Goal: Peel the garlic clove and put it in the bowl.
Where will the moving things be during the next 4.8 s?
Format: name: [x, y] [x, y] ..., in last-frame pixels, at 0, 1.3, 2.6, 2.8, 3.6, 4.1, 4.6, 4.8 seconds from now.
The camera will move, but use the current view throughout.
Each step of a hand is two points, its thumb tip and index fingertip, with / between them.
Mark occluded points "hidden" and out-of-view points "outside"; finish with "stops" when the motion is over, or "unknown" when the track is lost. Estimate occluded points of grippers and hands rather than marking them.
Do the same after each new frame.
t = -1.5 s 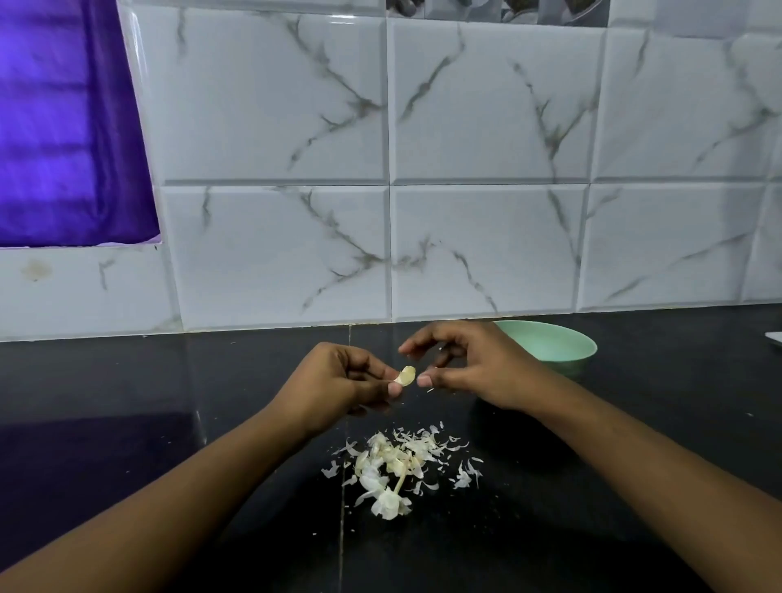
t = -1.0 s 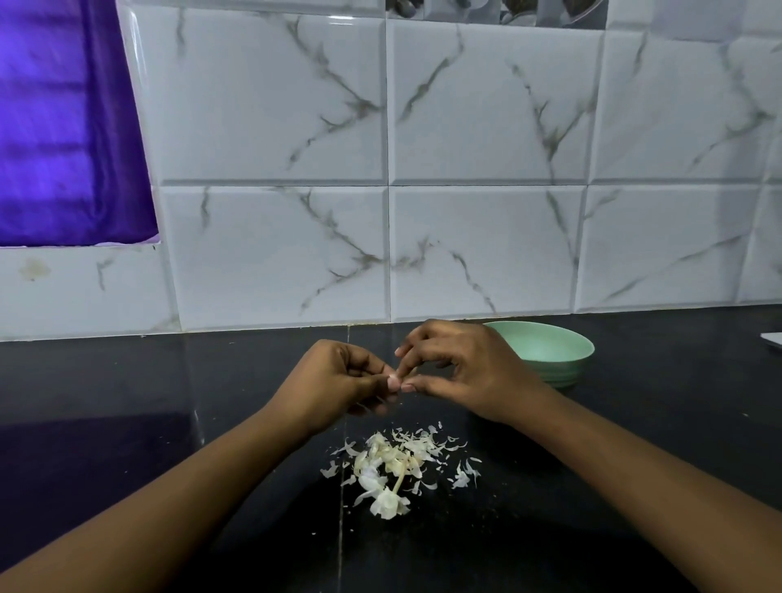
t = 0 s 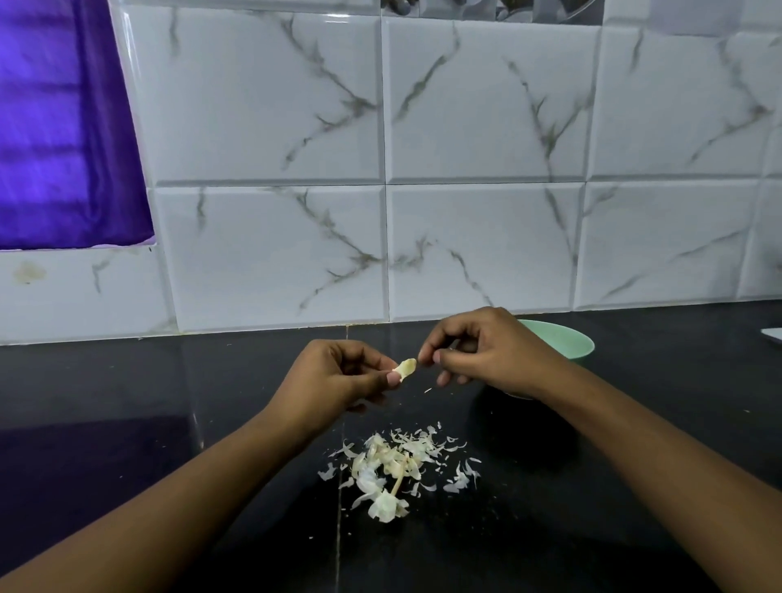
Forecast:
small garlic clove: [407, 368] [396, 362] [407, 361] [405, 353] [401, 356] [401, 348] stops
garlic clove with thin stalk: [406, 368] [395, 362] [406, 361] [404, 353] [400, 356] [401, 348] [395, 343] [391, 343]
left hand: [400, 378]/[398, 373] [382, 360]/[389, 360] [403, 366]/[406, 365] [394, 360]/[401, 361] [402, 368]/[402, 369] [394, 358]/[399, 362] [389, 348]/[403, 364] [387, 340]/[408, 363]
right hand: [433, 356]/[419, 361] [406, 359]/[400, 353] [410, 359]/[408, 356] [414, 351]/[409, 348] [401, 354]/[401, 352] [404, 346]/[404, 343] [402, 342]/[397, 345] [401, 347]/[396, 347]

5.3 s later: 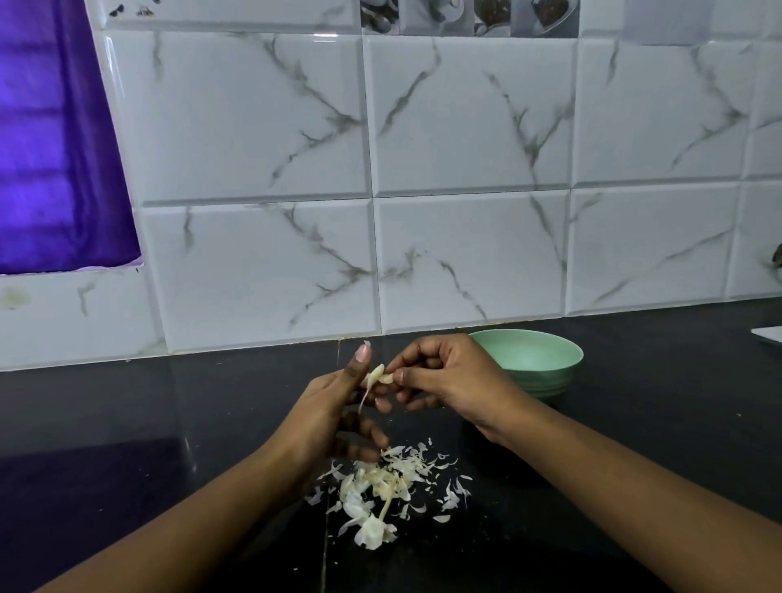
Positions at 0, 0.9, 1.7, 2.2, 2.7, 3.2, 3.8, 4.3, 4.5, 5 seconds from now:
small garlic clove: [386, 379] [390, 382] [397, 399] [396, 394] [395, 395] [399, 395] [385, 381] [387, 374] [381, 368] [386, 374]
garlic clove with thin stalk: [375, 374] [350, 383] [370, 444] stops
left hand: [367, 347]/[396, 393] [346, 371]/[369, 378] [389, 404]/[391, 391] [393, 399]/[393, 400] [392, 399]/[390, 401] [393, 400]/[395, 397] [385, 388]/[380, 389] [383, 380]/[381, 390] stops
right hand: [390, 378]/[387, 374] [400, 378]/[393, 379] [400, 397]/[397, 393] [393, 388]/[389, 394] [393, 386]/[395, 393] [390, 389]/[388, 406] [387, 379]/[389, 383] [381, 373]/[385, 379] [382, 380]/[386, 383] [393, 369]/[392, 364]

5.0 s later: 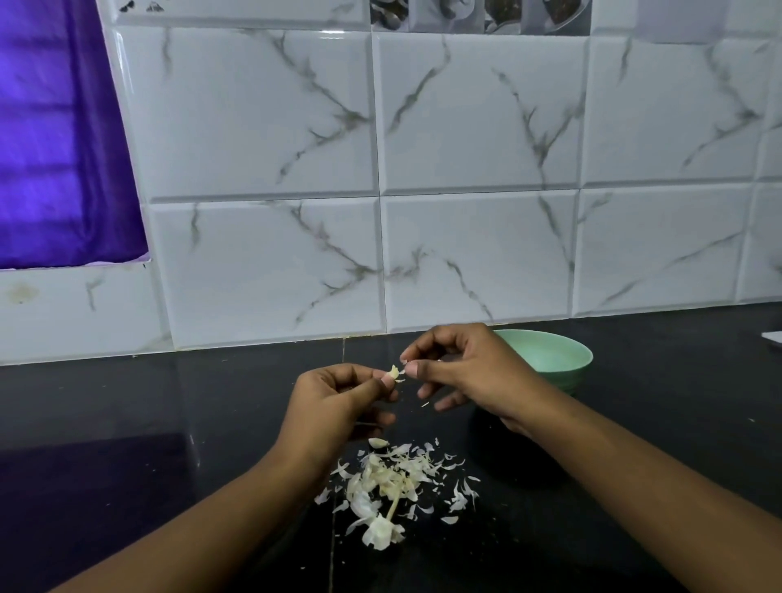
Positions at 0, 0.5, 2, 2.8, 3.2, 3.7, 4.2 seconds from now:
small garlic clove: [395, 373] [392, 375] [395, 376] [390, 381] [394, 383] [409, 388] [420, 402]
left hand: [391, 377]/[393, 384] [386, 378]/[396, 384] [390, 375]/[389, 388] [389, 394]/[384, 399] [397, 385]/[385, 406] [386, 413]/[390, 406] [393, 414]/[391, 428]
right hand: [401, 368]/[401, 363] [393, 366]/[390, 370] [395, 371]/[409, 322] [390, 379]/[402, 325] [394, 383]/[403, 337] [404, 381]/[416, 342] [414, 394]/[417, 355]

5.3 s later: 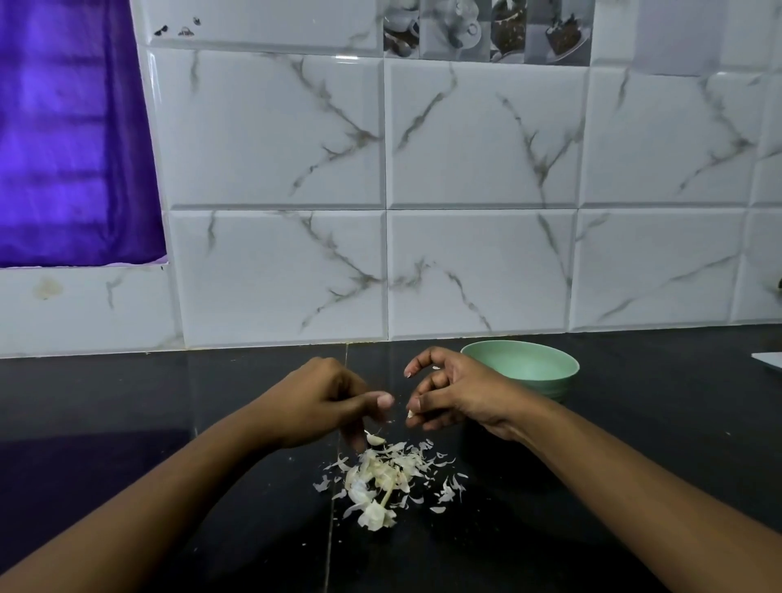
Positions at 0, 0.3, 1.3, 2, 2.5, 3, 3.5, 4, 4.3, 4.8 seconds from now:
small garlic clove: [411, 415] [408, 414] [389, 385] [394, 384] stops
left hand: [398, 404]/[391, 425] [400, 439]/[363, 422] [381, 383]/[383, 390] [389, 375]/[388, 394] [392, 382]/[390, 394] [393, 386]/[394, 390] [392, 386]/[391, 387] [389, 380]/[395, 391] [391, 385]/[395, 393] [394, 385]/[396, 392]
right hand: [405, 407]/[405, 376] [404, 409]/[403, 377] [412, 392]/[416, 386] [391, 403]/[392, 388] [398, 373]/[401, 397] [410, 385]/[404, 371] [388, 393]/[394, 391] [409, 384]/[398, 398] [402, 404]/[420, 399] [421, 337]/[401, 362]

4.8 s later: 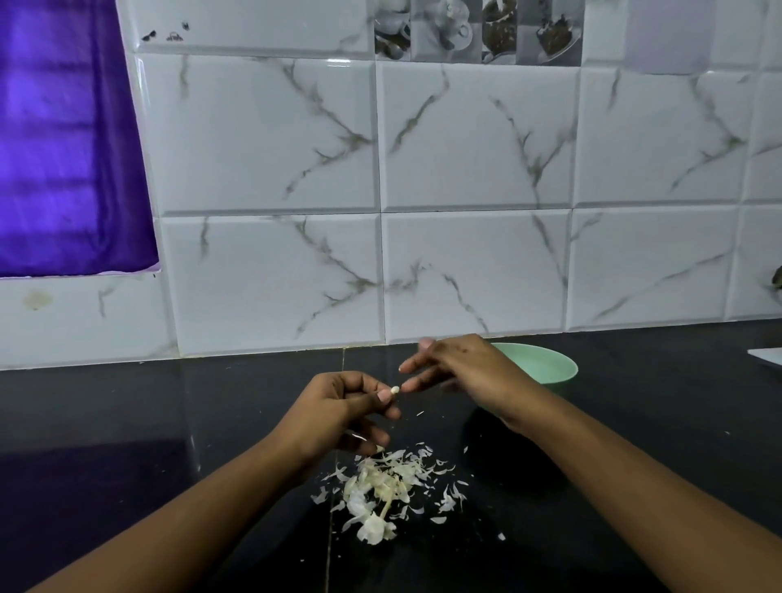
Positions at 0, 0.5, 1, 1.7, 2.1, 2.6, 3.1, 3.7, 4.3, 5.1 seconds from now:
small garlic clove: [395, 390] [389, 387] [396, 376] [392, 383] [396, 382] [420, 381] [417, 389] [400, 390] [393, 388] [414, 379]
left hand: [392, 393]/[394, 401] [385, 393]/[393, 401] [397, 386]/[382, 389] [394, 387]/[392, 398] [361, 368]/[368, 388] [376, 409]/[392, 408] [370, 412]/[408, 397] [400, 399]/[406, 399] [390, 389]/[396, 402] [386, 389]/[388, 398]
right hand: [418, 344]/[398, 370] [391, 389]/[387, 382] [395, 378]/[395, 374] [390, 387]/[386, 379] [396, 387]/[393, 379] [418, 383]/[416, 377] [415, 391]/[413, 387] [400, 398]/[408, 388] [405, 376]/[407, 385] [416, 378]/[414, 374]

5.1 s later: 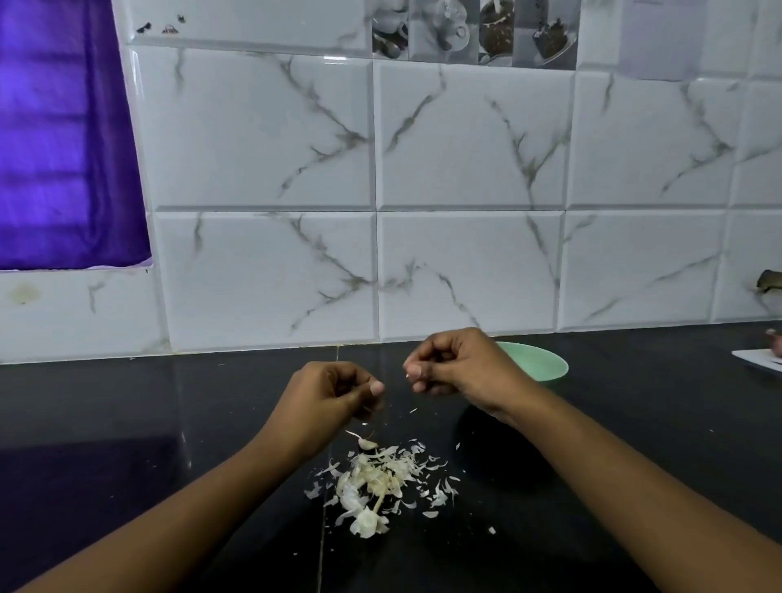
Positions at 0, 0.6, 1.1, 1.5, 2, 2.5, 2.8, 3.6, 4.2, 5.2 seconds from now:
garlic clove with thin stalk: [367, 444] [367, 444] [368, 438] [386, 413] [386, 393] [388, 392] [388, 389] [387, 389] [382, 391] [378, 388]
left hand: [380, 385]/[382, 394] [357, 434]/[385, 412] [367, 441]/[369, 435] [386, 421]/[389, 409] [377, 401]/[379, 381] [383, 402]/[381, 377] [381, 397]/[384, 384] [392, 398]/[390, 394] [373, 382]/[373, 395] [371, 383]/[374, 397]
right hand: [410, 374]/[408, 370] [511, 337]/[492, 329] [395, 411]/[386, 406] [392, 407]/[394, 411] [389, 384]/[393, 391] [390, 378]/[390, 385] [395, 402]/[401, 391] [384, 390]/[388, 390] [386, 389]/[386, 386] [383, 388]/[379, 381]

